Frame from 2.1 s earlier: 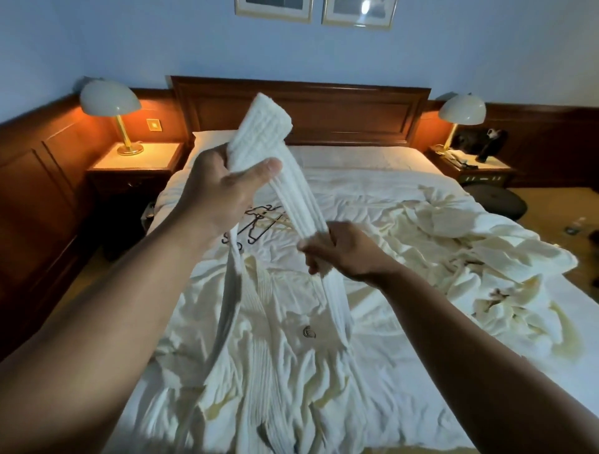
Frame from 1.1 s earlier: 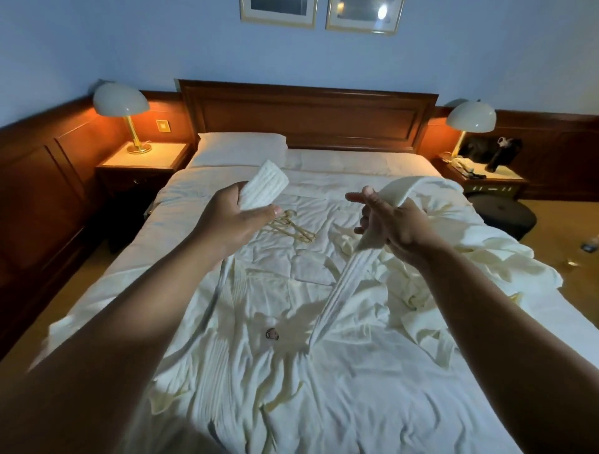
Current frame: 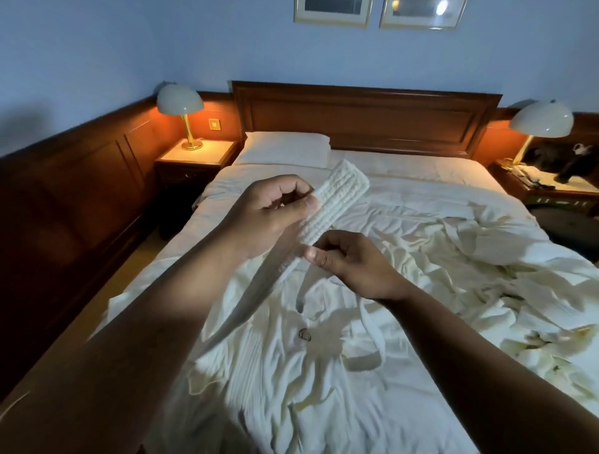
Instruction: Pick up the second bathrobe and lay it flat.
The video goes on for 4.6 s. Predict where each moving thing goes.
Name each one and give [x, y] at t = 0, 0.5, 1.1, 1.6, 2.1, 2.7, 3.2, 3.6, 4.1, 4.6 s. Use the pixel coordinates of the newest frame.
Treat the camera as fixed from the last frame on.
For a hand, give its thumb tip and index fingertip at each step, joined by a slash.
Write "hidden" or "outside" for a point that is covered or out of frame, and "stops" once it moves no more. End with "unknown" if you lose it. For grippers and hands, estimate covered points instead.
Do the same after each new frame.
white bathrobe with pocket logo and belt: [279, 335] [257, 332] [248, 328] [243, 331] [235, 334] [242, 334] [244, 336] [255, 334] [263, 330] [257, 335]
left hand: [315, 200]/[310, 212] [230, 187]/[242, 173] [192, 221]/[193, 221] [177, 213]/[176, 203] [169, 256]/[204, 256] [183, 265]/[189, 272] [199, 287]/[202, 305] [129, 304]/[136, 306] [134, 385]/[142, 372] [184, 451]/[182, 435]
right hand: [304, 249]/[311, 259] [240, 224]/[229, 226] [212, 217]/[203, 217] [197, 244]/[198, 245] [198, 244]/[198, 271] [187, 339]/[194, 353] [222, 326]/[214, 339] [357, 345]/[356, 347] [362, 399]/[359, 391] outside

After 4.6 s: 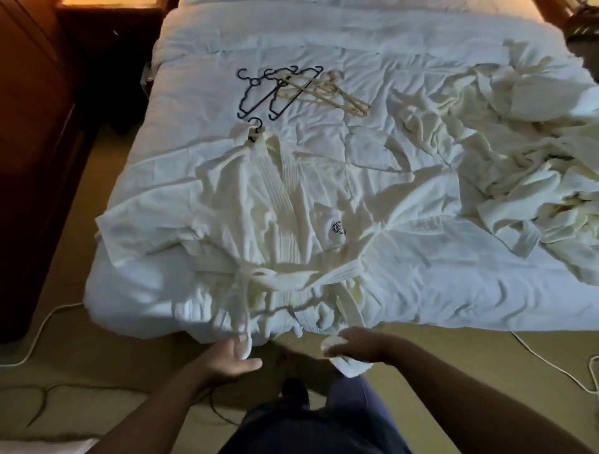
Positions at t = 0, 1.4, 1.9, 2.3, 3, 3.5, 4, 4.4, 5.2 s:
left hand: [262, 361]/[248, 342] [264, 297]/[245, 270] [360, 233]/[354, 223] [382, 235]/[374, 231] [382, 216]/[373, 215] [256, 259]/[255, 258] [160, 244]/[163, 246] [129, 238]/[131, 239] [220, 202]/[214, 198]
right hand: [324, 353]/[340, 349] [369, 289]/[376, 280] [428, 227]/[435, 220] [436, 214]/[442, 222] [485, 243]/[494, 234] [364, 218]/[361, 216] [259, 228]/[255, 225] [243, 224]/[237, 223] [286, 190]/[283, 188]

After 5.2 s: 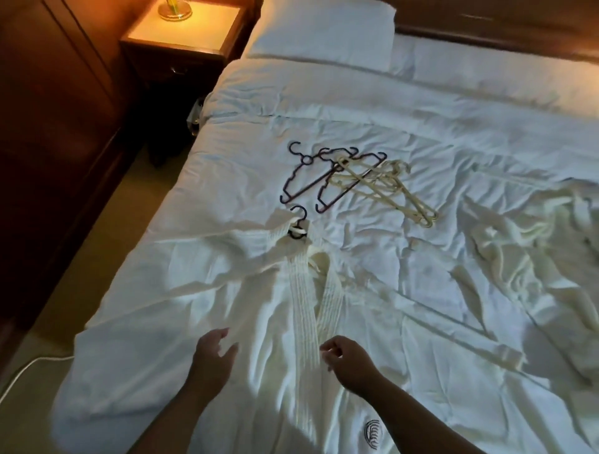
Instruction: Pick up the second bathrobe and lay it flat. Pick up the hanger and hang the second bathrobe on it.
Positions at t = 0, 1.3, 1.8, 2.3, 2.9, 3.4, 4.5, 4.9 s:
dark brown plastic hanger: [346, 178] [351, 191] [378, 191] [390, 197] [361, 294] [368, 238] stops
cream plastic hanger: [388, 187] [388, 187] [388, 187] [388, 187] [388, 187] [388, 187] [435, 172] [364, 219]
left hand: [237, 349]/[231, 336] [271, 249]/[271, 246] [300, 253]/[302, 251] [304, 294]/[299, 263] [332, 328]/[327, 283] [347, 254]/[343, 203] [356, 252]/[357, 238] [416, 263]/[353, 222]
right hand: [325, 356]/[322, 357] [328, 226]/[329, 207] [382, 198]/[380, 195] [480, 240]/[448, 239] [495, 345]/[474, 344] [450, 254]/[461, 253] [459, 224]/[461, 223] [396, 295]/[386, 290]

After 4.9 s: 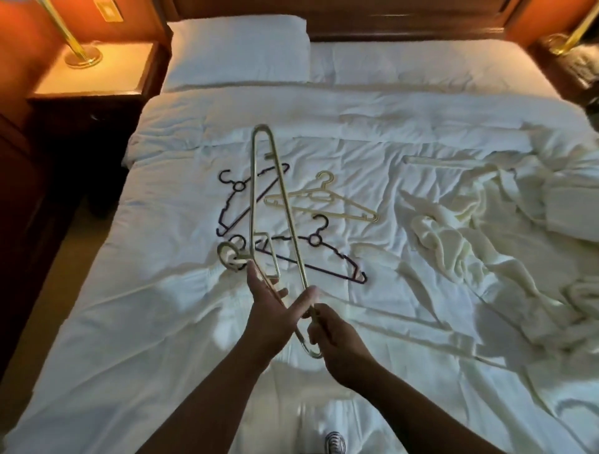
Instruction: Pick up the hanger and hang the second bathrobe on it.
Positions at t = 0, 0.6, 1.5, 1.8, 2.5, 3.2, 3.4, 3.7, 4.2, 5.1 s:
white bathrobe with pocket logo and belt: [271, 384] [271, 384] [271, 384] [271, 384] [281, 409] [285, 413] [282, 421] [275, 418] [278, 410] [284, 412]
cream plastic hanger: [276, 248] [142, 428] [164, 369] [169, 365] [250, 331] [261, 321] [264, 320] [278, 325] [284, 327] [279, 327]
left hand: [319, 291]/[258, 257] outside/[97, 436] [161, 412]/[139, 352] [165, 408]/[147, 351] [227, 355]/[236, 305] [247, 364]/[255, 362] [263, 359]/[253, 366] [184, 373]/[191, 364] [229, 356]/[235, 351] [266, 290]/[264, 289]
right hand: [315, 323]/[302, 322] [289, 436]/[287, 407] [280, 371]/[286, 344] [275, 338]/[264, 318] [272, 346]/[275, 311] [256, 346]/[262, 293] [261, 345]/[263, 295] [285, 346]/[277, 300] [291, 353]/[285, 306] [283, 371]/[275, 324]

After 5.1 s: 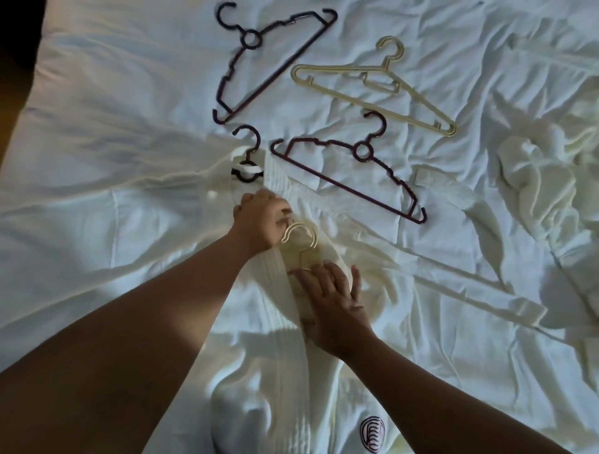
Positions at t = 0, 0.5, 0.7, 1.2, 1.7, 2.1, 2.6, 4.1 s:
white bathrobe with pocket logo and belt: [299, 365] [302, 357] [304, 354] [300, 354] [293, 356] [292, 351] [286, 372] [286, 372]
cream plastic hanger: [304, 271] [297, 251] [294, 231] stops
left hand: [291, 220]/[287, 217] [282, 221]/[271, 216] [265, 223]/[255, 208] [244, 230]/[245, 215] [266, 285]/[268, 244] [259, 299]/[259, 257] [266, 401]/[266, 366] outside
right hand: [307, 328]/[301, 270] [299, 287]/[298, 236] [295, 269]/[299, 213] [294, 259]/[333, 206] [306, 264]/[334, 259] [311, 280]/[346, 244] [321, 376]/[324, 350] outside

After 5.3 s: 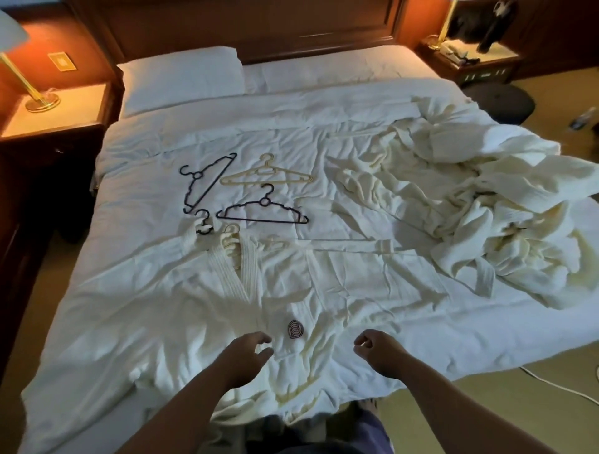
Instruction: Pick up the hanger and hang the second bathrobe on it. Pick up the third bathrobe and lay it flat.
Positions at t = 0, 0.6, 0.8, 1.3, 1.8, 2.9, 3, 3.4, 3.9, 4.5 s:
white bathrobe: [501, 215] [501, 215] [501, 215] [501, 215] [501, 215] [501, 215] [501, 215] [527, 193] [534, 198] [583, 192]
left hand: [270, 348]/[271, 339] [315, 345]/[313, 338] [328, 366]/[328, 359] [303, 400]/[301, 390] [316, 379]/[315, 373] [477, 229]/[467, 227] [476, 234]/[466, 232] [458, 247]/[455, 243] [489, 230]/[476, 228] [519, 236]/[507, 212]
right hand: [356, 348]/[358, 347] [388, 314]/[387, 315] [407, 317]/[406, 317] [395, 359]/[393, 360] [413, 333]/[410, 334] [526, 216]/[521, 201] [527, 213]/[526, 189] [540, 201]/[539, 194] [554, 211]/[556, 191] [571, 207]/[555, 221]

